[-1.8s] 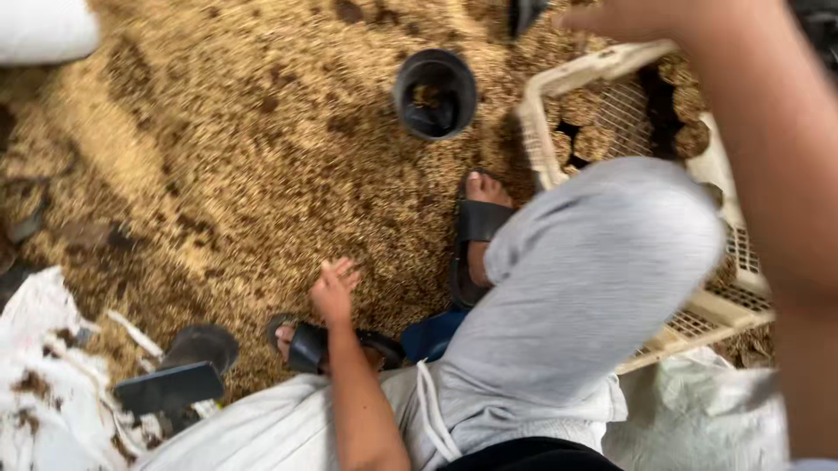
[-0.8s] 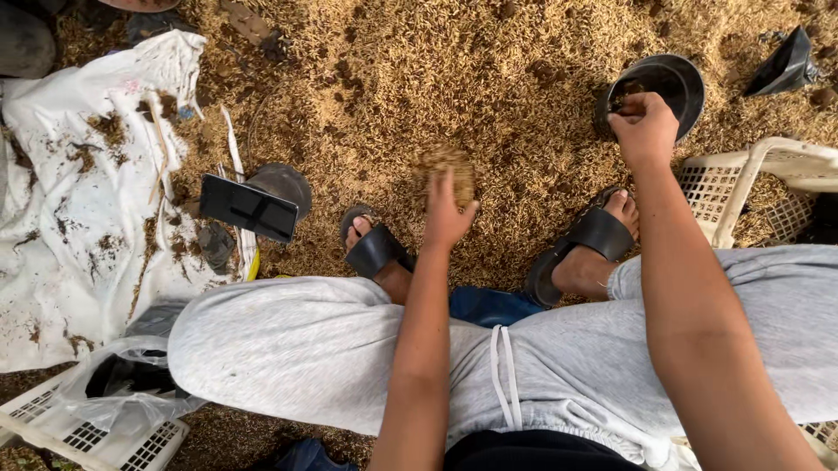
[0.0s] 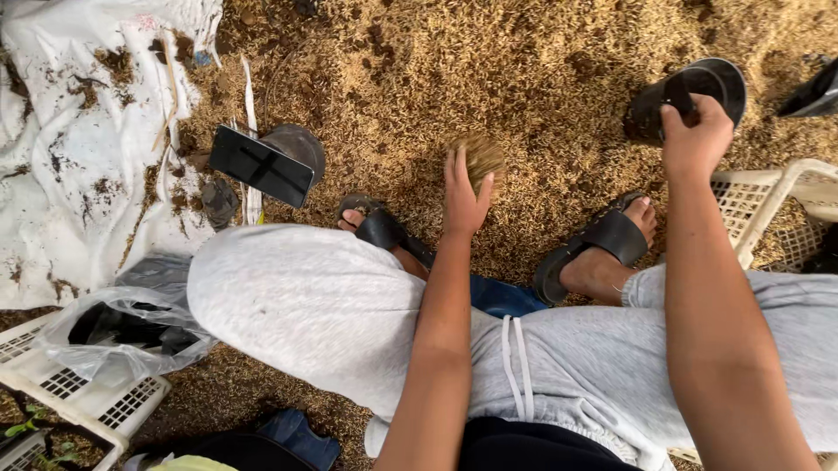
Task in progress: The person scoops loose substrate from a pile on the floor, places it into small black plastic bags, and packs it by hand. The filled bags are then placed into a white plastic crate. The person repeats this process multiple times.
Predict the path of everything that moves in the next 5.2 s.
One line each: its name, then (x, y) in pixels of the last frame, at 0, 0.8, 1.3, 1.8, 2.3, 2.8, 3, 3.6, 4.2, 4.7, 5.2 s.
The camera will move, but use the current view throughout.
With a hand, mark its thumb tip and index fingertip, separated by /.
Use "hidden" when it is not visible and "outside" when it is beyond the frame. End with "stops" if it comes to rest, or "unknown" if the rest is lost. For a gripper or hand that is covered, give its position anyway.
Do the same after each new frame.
small black plastic bag: (678, 96) (709, 96) (724, 89) (557, 256) (528, 215) (520, 150) (487, 166) (506, 147) (511, 151) (514, 132) (531, 144)
left hand: (481, 171)/(445, 149) (460, 127)/(462, 127) (520, 185)/(494, 132) (463, 203)/(455, 238) (478, 170)/(450, 181) (507, 172)/(503, 172) (489, 155)/(485, 166) (513, 155)/(507, 150) (513, 166)/(503, 146) (484, 148)/(490, 133) (505, 139)/(509, 128)
right hand: (664, 102)/(678, 93) (700, 103)/(703, 97) (729, 90)/(731, 88) (526, 259)/(544, 260) (498, 191)/(511, 205) (532, 151)/(547, 123) (498, 193)/(510, 162) (519, 170)/(523, 164) (526, 171)/(531, 151) (554, 140)/(565, 134) (569, 146)/(571, 128)

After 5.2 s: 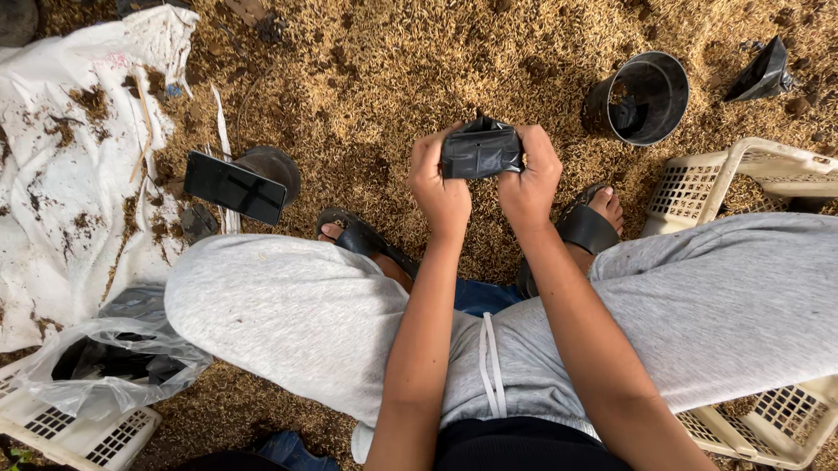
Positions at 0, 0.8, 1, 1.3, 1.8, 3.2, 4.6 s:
small black plastic bag: (481, 149) (482, 162) (488, 181) (481, 187) (430, 174) (455, 182) (472, 176)
left hand: (457, 146)/(460, 136) (470, 164)/(433, 137) (473, 175)/(458, 157) (462, 189)/(464, 193) (430, 184)/(418, 156) (453, 192)/(450, 157) (464, 213)/(469, 158)
right hand: (515, 148)/(514, 132) (507, 165)/(512, 148) (499, 170)/(509, 148) (496, 177)/(496, 147) (475, 196)/(465, 146) (461, 177)/(455, 169) (475, 178)/(478, 155)

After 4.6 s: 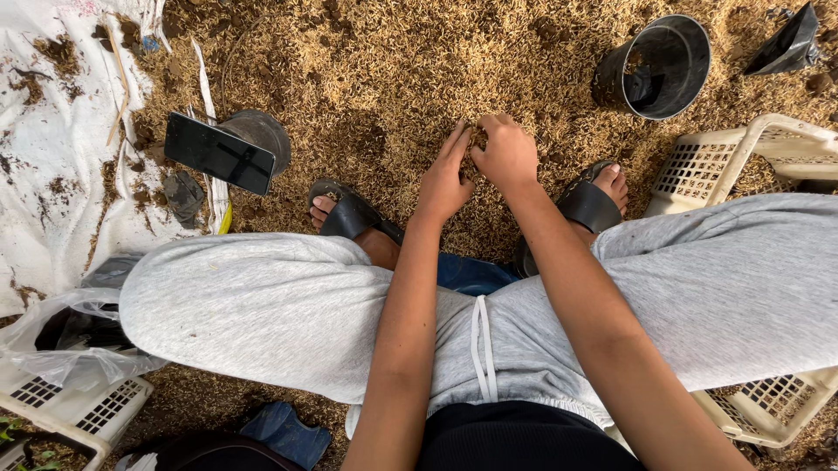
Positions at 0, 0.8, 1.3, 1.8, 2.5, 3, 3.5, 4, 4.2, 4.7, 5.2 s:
small black plastic bag: (473, 145) (478, 142) (465, 142) (456, 141) (470, 145) (464, 151) (467, 137) (452, 137) (445, 137) (417, 131) (395, 147)
left hand: (463, 185)/(470, 126) (466, 183)/(470, 122) (468, 177)/(453, 117) (459, 156)/(445, 122) (463, 133)/(455, 133) (446, 145)/(458, 132) (453, 151)/(458, 115) (448, 153)/(438, 111) (444, 152)/(434, 110) (419, 146)/(399, 109) (396, 164)/(372, 127)
right hand: (476, 148)/(480, 122) (473, 134)/(483, 118) (468, 146)/(480, 142) (473, 134)/(469, 131) (474, 129)/(481, 118) (464, 184)/(470, 117) (516, 124)/(524, 96) (514, 100)/(506, 91) (542, 121)/(547, 112) (477, 168)/(537, 149) (425, 131)/(446, 67)

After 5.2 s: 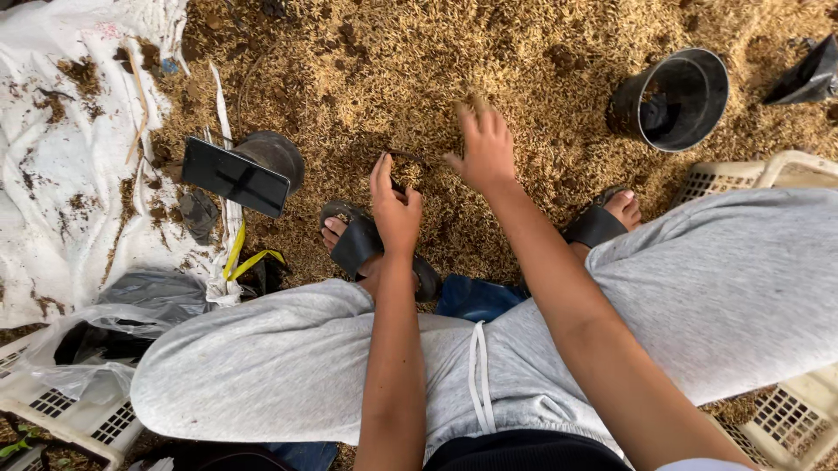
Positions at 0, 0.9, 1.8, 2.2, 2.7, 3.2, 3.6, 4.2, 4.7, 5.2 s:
small black plastic bag: (407, 173) (483, 176) (452, 182) (458, 174) (460, 175) (464, 173) (446, 165) (460, 176) (474, 171) (465, 164)
left hand: (409, 189)/(386, 153) (480, 196)/(474, 155) (451, 165)/(448, 155) (453, 169)/(443, 149) (452, 150)/(456, 151) (465, 156)/(463, 153) (443, 141)/(437, 143) (463, 185)/(457, 195) (475, 144)/(474, 140) (457, 175)/(443, 166)
right hand: (438, 156)/(460, 94) (495, 140)/(493, 147) (505, 187)/(505, 179) (463, 185)/(467, 157) (458, 223)/(470, 166) (459, 229)/(468, 171) (477, 206)/(466, 168) (470, 222)/(464, 187) (484, 177)/(502, 160) (473, 172)/(485, 144)

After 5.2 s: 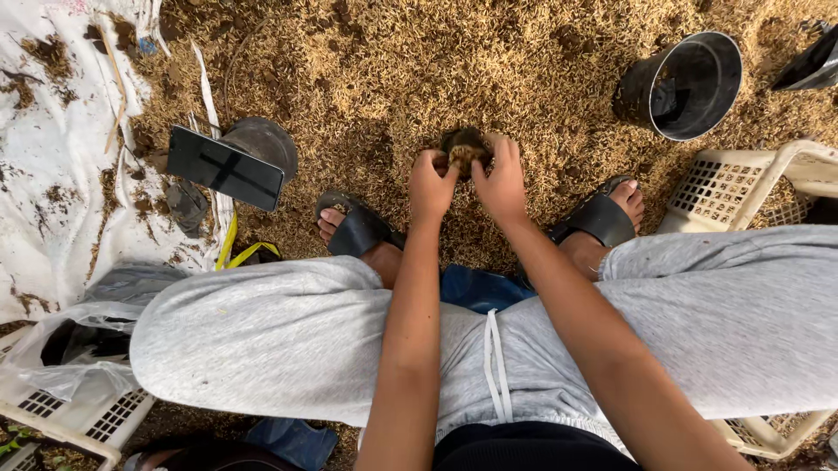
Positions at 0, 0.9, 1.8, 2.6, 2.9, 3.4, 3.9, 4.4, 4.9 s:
left hand: (456, 162)/(441, 153) (471, 135)/(470, 131) (455, 142)/(451, 150) (466, 149)/(446, 138) (461, 148)/(446, 140) (457, 151)/(458, 136) (468, 157)/(456, 132) (469, 153)/(452, 137) (460, 149)/(449, 151)
right hand: (473, 159)/(486, 130) (469, 193)/(471, 142) (473, 188)/(455, 149) (475, 212)/(520, 178) (493, 213)/(506, 180) (497, 165)/(492, 159) (505, 155)/(524, 111) (501, 194)/(497, 180) (493, 160)/(494, 145)

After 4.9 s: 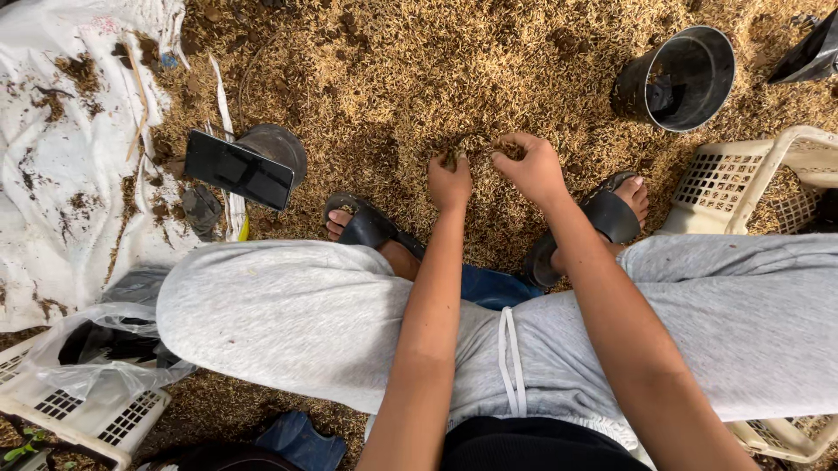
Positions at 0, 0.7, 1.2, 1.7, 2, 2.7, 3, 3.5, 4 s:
left hand: (463, 150)/(452, 154) (467, 167)/(462, 182) (470, 169)/(466, 181) (456, 126)/(462, 118) (478, 141)/(472, 135) (463, 151)/(449, 169) (466, 169)/(458, 181) (469, 128)/(469, 136) (451, 139)/(444, 143)
right hand: (494, 156)/(495, 143) (524, 179)/(527, 142) (498, 185)/(468, 164) (466, 207)/(469, 157) (473, 193)/(475, 148) (494, 198)/(467, 158) (490, 201)/(469, 171) (488, 162)/(508, 154) (471, 171)/(488, 124)

